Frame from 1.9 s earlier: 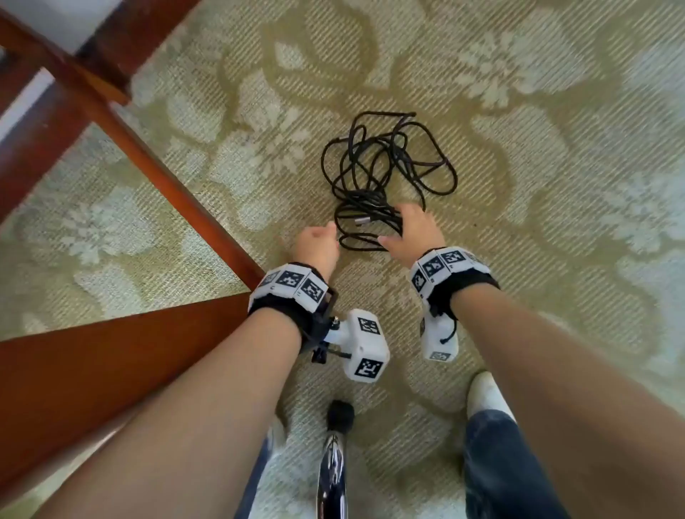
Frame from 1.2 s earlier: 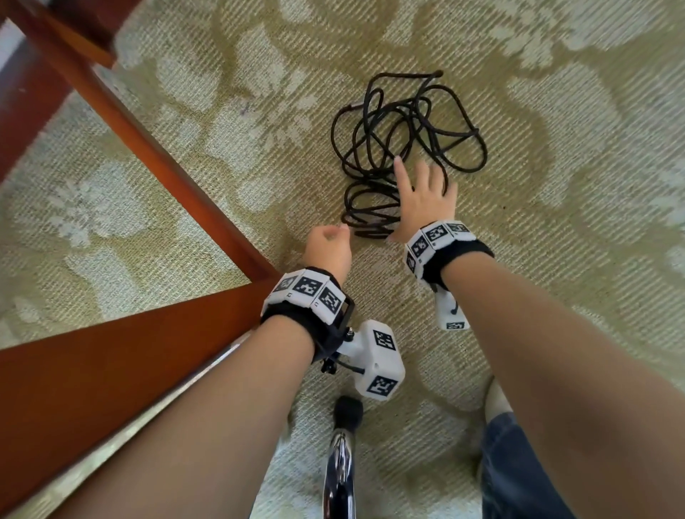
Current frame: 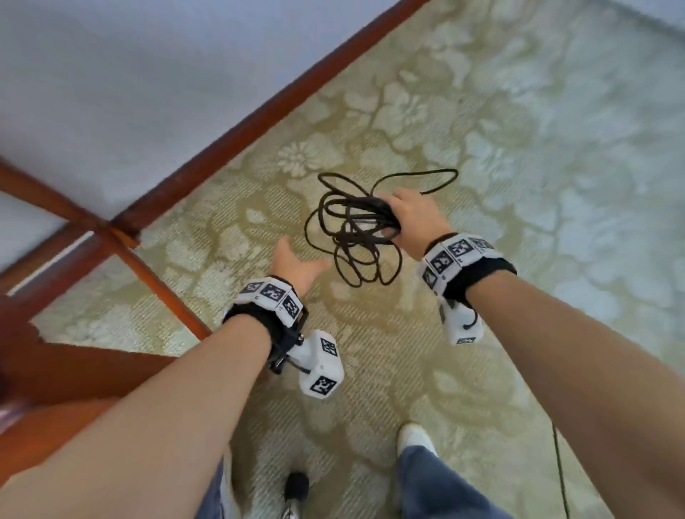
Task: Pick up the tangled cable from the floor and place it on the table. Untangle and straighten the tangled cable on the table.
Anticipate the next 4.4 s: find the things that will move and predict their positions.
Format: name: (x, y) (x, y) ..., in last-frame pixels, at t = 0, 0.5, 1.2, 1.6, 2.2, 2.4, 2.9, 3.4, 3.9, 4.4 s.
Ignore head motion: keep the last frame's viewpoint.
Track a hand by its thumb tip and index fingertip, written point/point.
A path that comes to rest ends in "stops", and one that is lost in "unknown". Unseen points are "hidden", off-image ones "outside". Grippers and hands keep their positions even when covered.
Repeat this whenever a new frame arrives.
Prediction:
left hand: (329, 256)/(287, 238) outside unknown

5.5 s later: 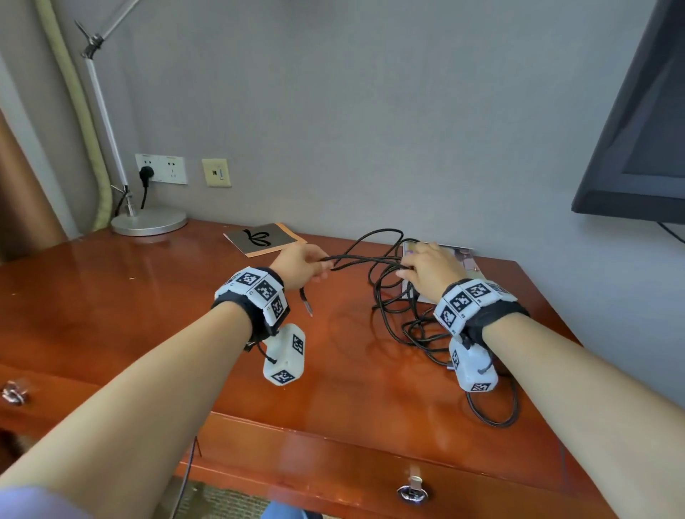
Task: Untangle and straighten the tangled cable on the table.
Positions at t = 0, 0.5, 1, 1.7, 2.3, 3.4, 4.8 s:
long black cable: (398, 294) (414, 298) (401, 299) (407, 298) (395, 293) (391, 290) (368, 290)
left hand: (330, 262)/(333, 268) (344, 251)/(334, 280) (354, 259)/(338, 276) (342, 251)/(325, 257) (364, 252)/(359, 257) (351, 234)/(348, 243) (322, 238)/(321, 236)
right hand: (396, 268)/(401, 266) (417, 262)/(419, 263) (386, 266)/(397, 271) (413, 266)/(420, 271) (389, 264)/(397, 263) (373, 251)/(372, 241) (372, 224)/(373, 228)

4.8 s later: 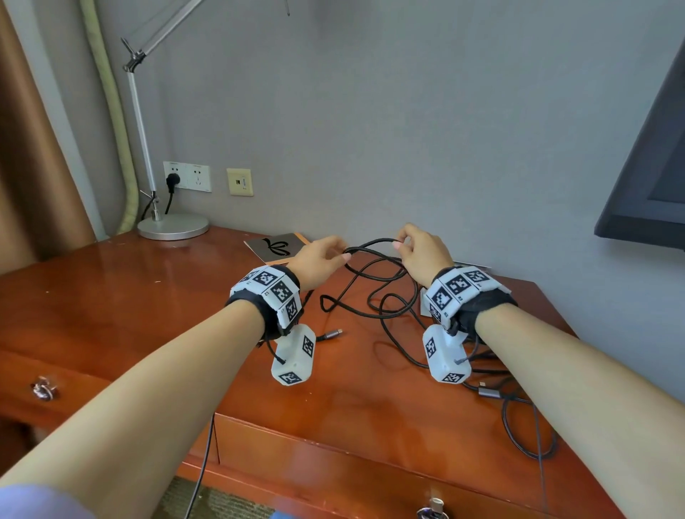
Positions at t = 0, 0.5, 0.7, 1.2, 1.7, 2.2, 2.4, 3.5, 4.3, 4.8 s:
long black cable: (391, 305) (418, 312) (426, 317) (440, 321) (442, 329) (440, 321) (442, 322) (437, 332) (415, 329) (422, 327)
left hand: (348, 252)/(347, 250) (347, 273)/(334, 276) (360, 268)/(353, 269) (395, 266)/(389, 267) (390, 273)/(385, 268) (371, 270)/(359, 266) (373, 287)/(364, 271) (382, 257)/(378, 262) (357, 266)/(348, 273) (334, 260)/(324, 269)
right hand: (397, 240)/(398, 244) (463, 241)/(458, 239) (464, 240)/(456, 240) (480, 249)/(475, 249) (437, 242)/(417, 229) (459, 245)/(454, 257) (478, 241)/(469, 255) (437, 239)/(428, 249) (397, 266)/(412, 290) (407, 258)/(423, 284)

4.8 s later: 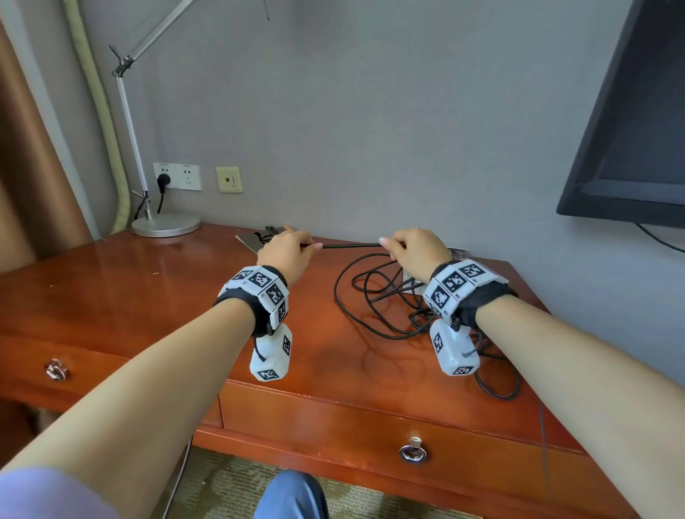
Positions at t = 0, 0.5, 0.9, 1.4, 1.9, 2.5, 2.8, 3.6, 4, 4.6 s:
long black cable: (398, 294) (395, 294) (404, 295) (426, 301) (430, 305) (412, 293) (391, 285) (385, 300) (385, 297) (378, 292)
left hand: (318, 239)/(310, 249) (333, 238)/(326, 250) (345, 228)/(338, 240) (400, 222)/(400, 230) (412, 230)/(408, 236) (379, 230)/(376, 240) (336, 222)/(333, 234) (335, 251)/(324, 251) (323, 257)/(318, 261) (328, 255)/(314, 268)
right hand: (382, 234)/(398, 257) (377, 240)/(387, 266) (400, 231)/(405, 254) (420, 225)/(422, 242) (432, 232)/(433, 247) (399, 236)/(406, 257) (371, 233)/(383, 254) (360, 256)/(371, 271) (374, 258)/(377, 276) (364, 265)/(362, 264)

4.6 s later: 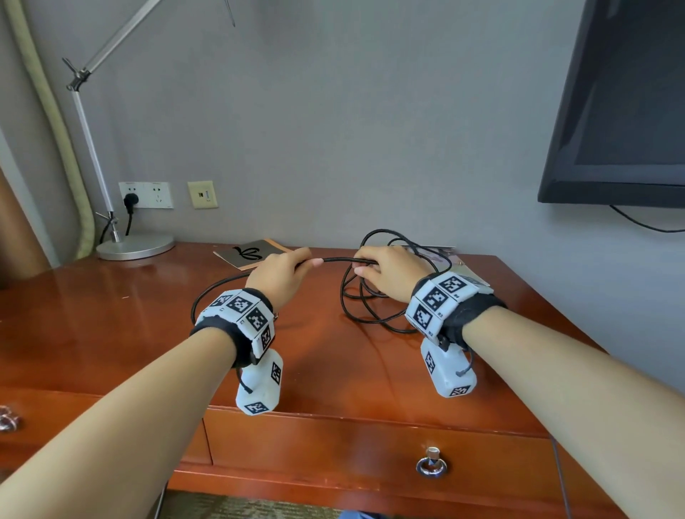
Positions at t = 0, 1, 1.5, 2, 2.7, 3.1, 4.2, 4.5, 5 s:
long black cable: (375, 291) (378, 290) (377, 297) (373, 296) (377, 300) (373, 300) (401, 305) stops
left hand: (317, 256)/(303, 272) (289, 255)/(275, 275) (316, 255)/(307, 244) (337, 261)/(332, 240) (306, 261)/(291, 279) (336, 260)/(325, 272) (289, 255)/(281, 269) (339, 257)/(336, 262) (324, 259)/(322, 267)
right hand: (357, 263)/(354, 262) (390, 258)/(401, 274) (386, 247)/(396, 273) (372, 266)/(391, 284) (389, 249)/(403, 268) (368, 251)/(384, 270) (387, 251)/(402, 271) (369, 252)/(382, 269) (387, 256)/(398, 270)

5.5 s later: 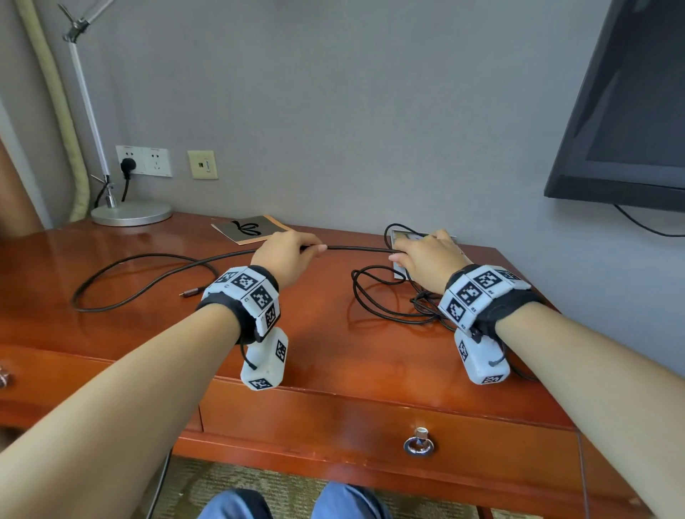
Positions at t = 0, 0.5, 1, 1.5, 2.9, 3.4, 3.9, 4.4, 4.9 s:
long black cable: (391, 289) (409, 292) (427, 281) (425, 289) (420, 265) (425, 262) stops
left hand: (321, 241)/(320, 252) (341, 225)/(336, 233) (401, 194)/(398, 206) (394, 215)/(393, 226) (371, 189)/(371, 198) (390, 198)/(389, 207) (387, 193)/(385, 204) (377, 195)/(377, 203) (394, 201)/(393, 209)
right hand: (393, 250)/(400, 253) (407, 235)/(412, 242) (423, 206)/(425, 213) (412, 223)/(417, 227) (404, 204)/(406, 217) (399, 209)/(401, 219) (409, 213)/(409, 223) (411, 209)/(418, 221) (403, 215)/(406, 223)

